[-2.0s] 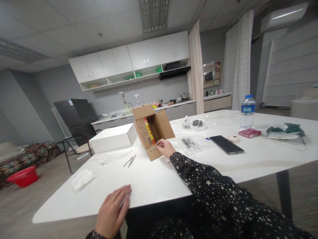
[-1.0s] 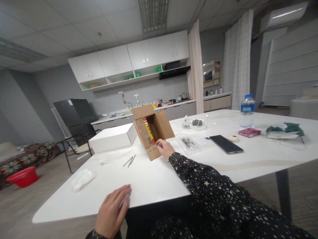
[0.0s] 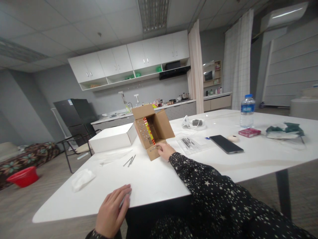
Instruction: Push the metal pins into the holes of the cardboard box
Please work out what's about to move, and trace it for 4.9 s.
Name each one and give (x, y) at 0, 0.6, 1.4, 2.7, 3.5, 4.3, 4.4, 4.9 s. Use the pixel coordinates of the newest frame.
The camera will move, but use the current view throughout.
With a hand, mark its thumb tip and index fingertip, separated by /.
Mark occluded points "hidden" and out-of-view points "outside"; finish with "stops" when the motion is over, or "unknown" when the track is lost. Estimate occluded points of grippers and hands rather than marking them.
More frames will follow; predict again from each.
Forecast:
thin metal pin: (156, 147) (157, 149) (163, 146) hidden hidden (161, 145) (161, 145) (161, 148)
right hand: (159, 150)/(155, 146) (160, 153)/(155, 147) (165, 153)/(164, 153) (169, 156)/(168, 155) (168, 156)/(167, 154) (163, 147)/(162, 146) (163, 149)/(161, 146) (164, 152)/(161, 152)

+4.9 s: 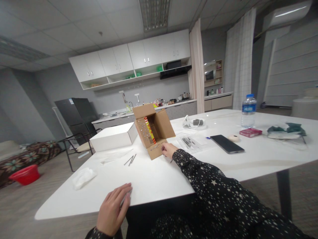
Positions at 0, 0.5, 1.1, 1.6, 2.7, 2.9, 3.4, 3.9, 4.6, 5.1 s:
thin metal pin: (162, 147) (160, 147) (159, 146) (160, 144) (158, 144) stops
right hand: (164, 152)/(161, 151) (162, 149)/(160, 149) (162, 148)/(160, 148) (163, 146)/(162, 145) (161, 146)/(160, 146) (158, 147)/(156, 147) (159, 145)/(157, 144) (160, 144)/(157, 144) (160, 145)/(157, 144) (160, 147)/(156, 145)

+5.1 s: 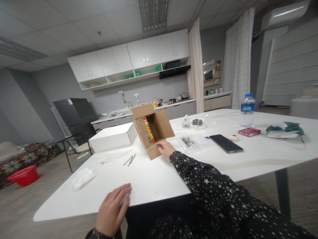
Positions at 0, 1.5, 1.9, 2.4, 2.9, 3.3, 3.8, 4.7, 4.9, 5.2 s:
right hand: (159, 147)/(155, 145) (160, 155)/(160, 154) (160, 157)/(161, 157) (161, 158)/(161, 157) (162, 157)/(161, 156) (167, 153)/(166, 151) (169, 155)/(166, 153) (166, 154)/(166, 153) stops

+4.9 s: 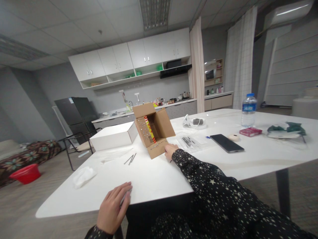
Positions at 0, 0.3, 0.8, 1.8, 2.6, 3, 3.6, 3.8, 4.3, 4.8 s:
right hand: (167, 153)/(166, 153) (167, 153)/(165, 153) (167, 153)/(166, 152) (168, 154)/(164, 149) (163, 148)/(160, 148) (162, 150)/(158, 150) (160, 148)/(158, 149) (161, 146)/(158, 146) (163, 145)/(160, 144) (163, 144)/(160, 143)

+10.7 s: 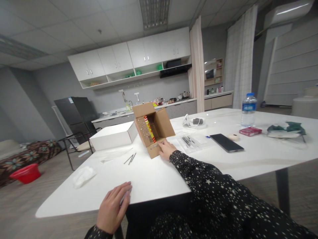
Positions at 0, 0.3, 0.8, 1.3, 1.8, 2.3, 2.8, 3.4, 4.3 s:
right hand: (160, 152)/(158, 143) (160, 152)/(158, 145) (167, 150)/(167, 149) (171, 155)/(169, 151) (170, 155)/(167, 154) (174, 156)/(173, 153) (175, 150)/(175, 151) (175, 151)/(176, 152) (173, 160)/(171, 158)

